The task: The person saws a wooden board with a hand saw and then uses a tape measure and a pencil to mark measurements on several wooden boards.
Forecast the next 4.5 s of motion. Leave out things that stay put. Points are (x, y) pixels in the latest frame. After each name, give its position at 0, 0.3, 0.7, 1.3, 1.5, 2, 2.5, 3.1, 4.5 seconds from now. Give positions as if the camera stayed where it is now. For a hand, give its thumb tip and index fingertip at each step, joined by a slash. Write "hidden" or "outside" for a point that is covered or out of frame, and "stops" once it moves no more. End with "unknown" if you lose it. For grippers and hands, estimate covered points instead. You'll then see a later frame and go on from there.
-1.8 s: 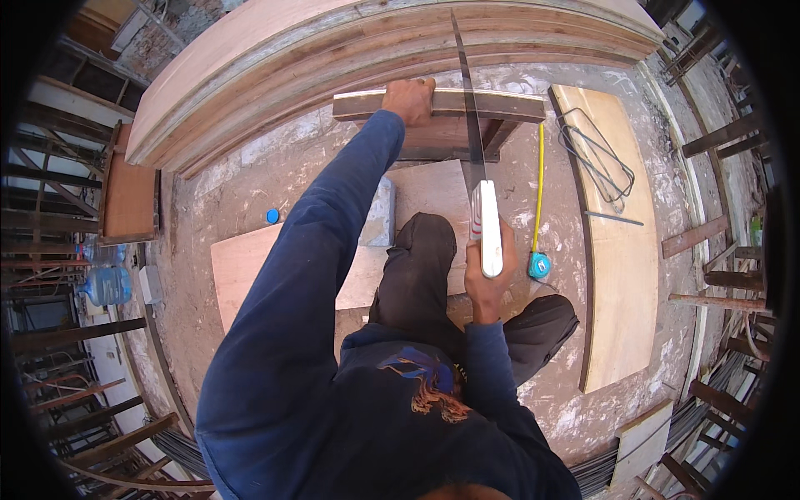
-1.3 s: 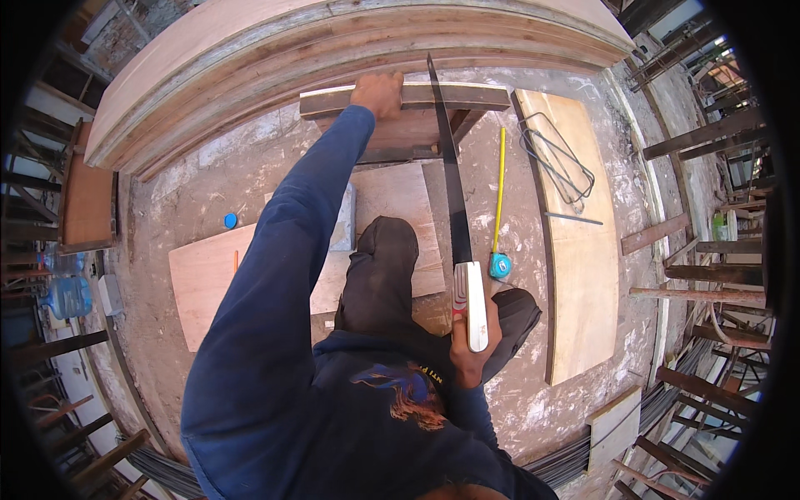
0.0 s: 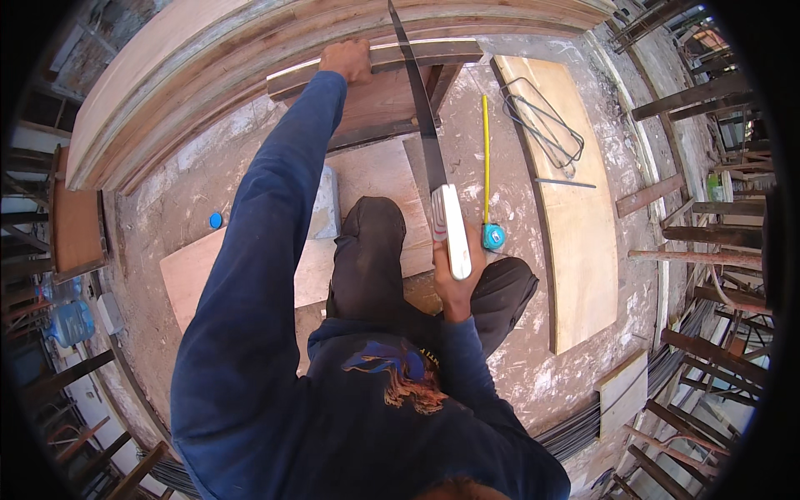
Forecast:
hand saw with white handle: (435, 169) (428, 115) (433, 123) (471, 288) (479, 323) (446, 337) (460, 330) (437, 260) (440, 262)
wide plywood board with dark batten: (378, 85) (374, 92) (375, 91) (391, 132) (400, 165) (384, 170) (387, 167) (384, 173) (387, 167)
left hand: (363, 71)/(360, 53) (361, 76)/(361, 57) (362, 84)/(359, 62) (390, 153)/(378, 122) (395, 204)/(393, 176) (385, 218)/(379, 191) (396, 219)/(394, 180) (407, 218)/(394, 174) (410, 218)/(393, 176)
right hand: (444, 232)/(455, 201) (443, 210)/(451, 179) (444, 208)/(455, 179) (481, 374)/(496, 341) (491, 412)/(501, 383) (463, 402)/(472, 383) (476, 403)/(484, 380) (449, 325)/(457, 299) (450, 320)/(459, 299)

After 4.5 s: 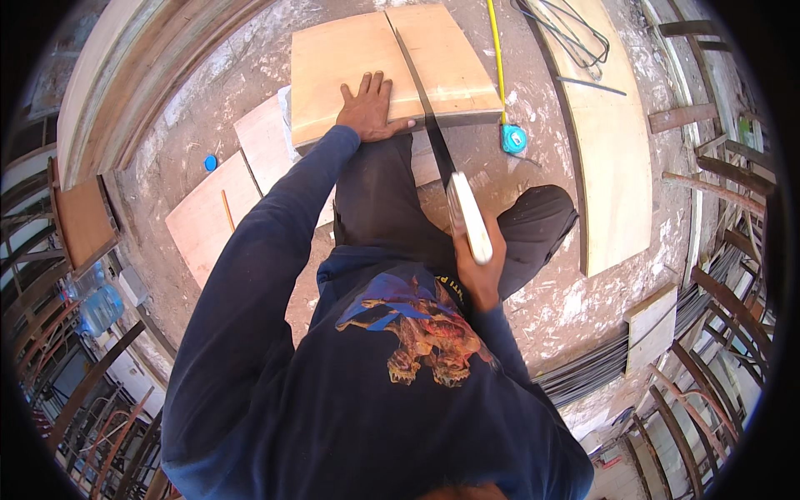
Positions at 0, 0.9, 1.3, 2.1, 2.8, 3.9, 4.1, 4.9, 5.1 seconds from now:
hand saw with white handle: (446, 165) (442, 158) (425, 91) (453, 184) (468, 197) (434, 110) (459, 187) (430, 99) (465, 212)
right hand: (463, 234)/(472, 208) (456, 222)/(467, 193) (440, 159)/(447, 139) (469, 265)/(478, 235) (480, 251)/(488, 220) (455, 187)/(461, 175) (475, 252)/(481, 226) (449, 179)/(455, 162) (476, 268)/(483, 238)

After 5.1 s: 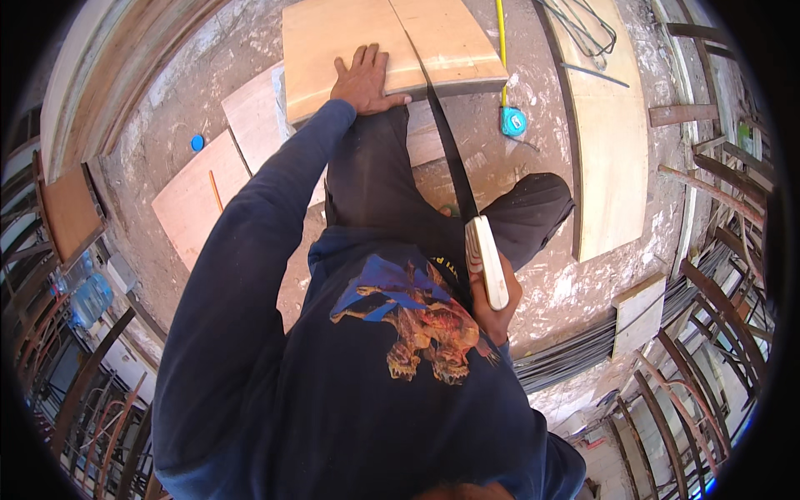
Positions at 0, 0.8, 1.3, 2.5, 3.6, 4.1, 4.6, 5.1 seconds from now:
hand saw with white handle: (465, 197) (433, 93) (436, 99) (435, 101) (435, 88) (451, 119) (446, 153) (443, 150)
wide plywood board with dark batten: (372, 41) (372, 43) (381, 41) (378, 38) (366, 44) (356, 38) (357, 51) (354, 42)
left hand: (408, 99)/(383, 54) (408, 98)/(384, 52) (404, 99)/(381, 57) (402, 91)/(379, 46) (399, 94)/(374, 50) (400, 87)/(373, 48) (392, 107)/(375, 61) (393, 91)/(378, 57)
right hand: (475, 256)/(483, 225) (450, 173)/(456, 156) (450, 182)/(458, 161) (442, 171)/(453, 145) (447, 161)/(454, 141) (473, 194)/(477, 168) (463, 226)/(469, 195) (457, 219)/(462, 193)

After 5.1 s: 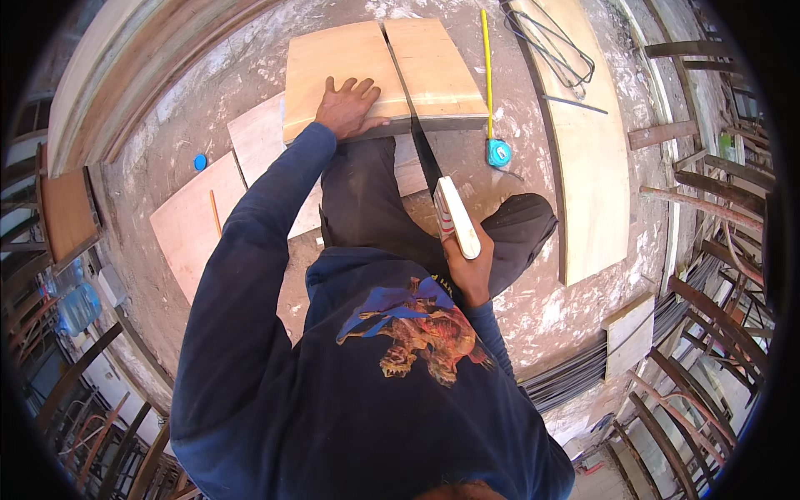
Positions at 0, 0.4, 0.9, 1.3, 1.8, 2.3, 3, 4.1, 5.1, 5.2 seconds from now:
hand saw with white handle: (434, 175) (430, 171) (433, 173) (451, 171) (445, 191) (455, 176) (449, 181) (446, 197) (444, 161) (438, 153)
wide plywood board with dark batten: (356, 75) (349, 78) (345, 76) (356, 82) (354, 86) (359, 80) (355, 72) (360, 108) (297, 100) (293, 101)
left hand: (389, 121)/(377, 90) (328, 93)/(298, 87) (296, 90)/(284, 101) (362, 111)/(334, 77) (379, 155)/(385, 96) (409, 129)/(397, 86) (406, 132)/(398, 84) (360, 34)/(337, 25) (378, 118)/(366, 75) (396, 140)/(386, 87)
right hand: (447, 239)/(452, 215) (444, 235)/(448, 212) (451, 233)/(455, 213) (465, 230)/(469, 212) (454, 260)/(464, 230) (464, 238)/(473, 216) (450, 240)/(459, 221) (450, 253)/(463, 233) (459, 225)/(465, 202) (454, 215)/(459, 191)

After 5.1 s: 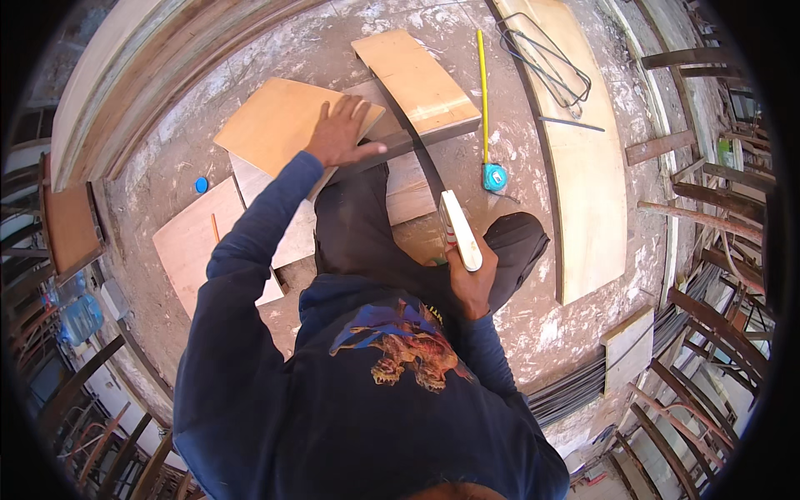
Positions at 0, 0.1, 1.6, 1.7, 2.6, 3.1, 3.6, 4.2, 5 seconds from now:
hand saw with white handle: (438, 187) (432, 180) (449, 207) (454, 219) (445, 198) (457, 245) (462, 219) (487, 187) (487, 165)
wide plywood board with dark batten: (295, 125) (291, 127) (307, 120) (305, 118) (303, 120) (302, 118) (302, 119) (295, 118) (194, 130)
left hand: (374, 143)/(362, 99) (392, 164)/(381, 111) (393, 146)/(391, 133) (392, 147)/(391, 134) (389, 150)/(391, 133) (388, 148)/(389, 130) (390, 149)/(388, 125) (311, 141)/(319, 139) (178, 123)/(170, 117)
right hand: (452, 251)/(458, 228) (447, 241)/(452, 218) (461, 287)/(470, 263) (466, 296)/(475, 271) (457, 261)/(463, 239) (467, 292)/(475, 265) (473, 283)/(477, 270) (500, 242)/(500, 247) (504, 235)/(505, 240)

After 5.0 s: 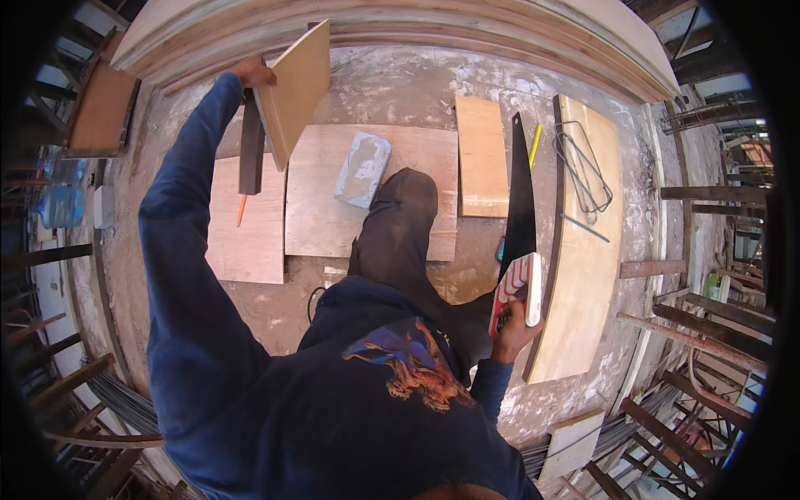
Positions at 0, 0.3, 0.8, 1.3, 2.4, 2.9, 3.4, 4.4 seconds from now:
hand saw with white handle: (520, 237) (518, 227) (595, 299) (522, 339) hidden hidden hidden hidden
wide plywood board with dark batten: (292, 92) (324, 41) (394, 33) (378, 141) stops
narrow plywood piece with batten: (482, 156) (482, 156) (482, 156) (482, 156) (482, 156) (492, 168) (457, 195) (458, 209)
teal tape measure with yellow tape: (501, 249) (501, 249) (501, 249) (501, 249) (510, 247) (536, 255) (531, 240) (518, 231)
left hand: (273, 78)/(266, 69) (272, 44)/(284, 21) (293, 30)/(287, 18) (314, 76)/(306, 59) (488, 214)/(467, 199) (486, 201)/(476, 200) (425, 226)/(424, 225) (421, 243)/(418, 240)
right hand: (515, 298)/(514, 302) (516, 291)/(516, 294) (580, 337)/(588, 333) (470, 374)/(496, 364) (501, 253)/(518, 246) (538, 262)/(539, 256) (526, 243)/(540, 223) (514, 236)/(526, 220)

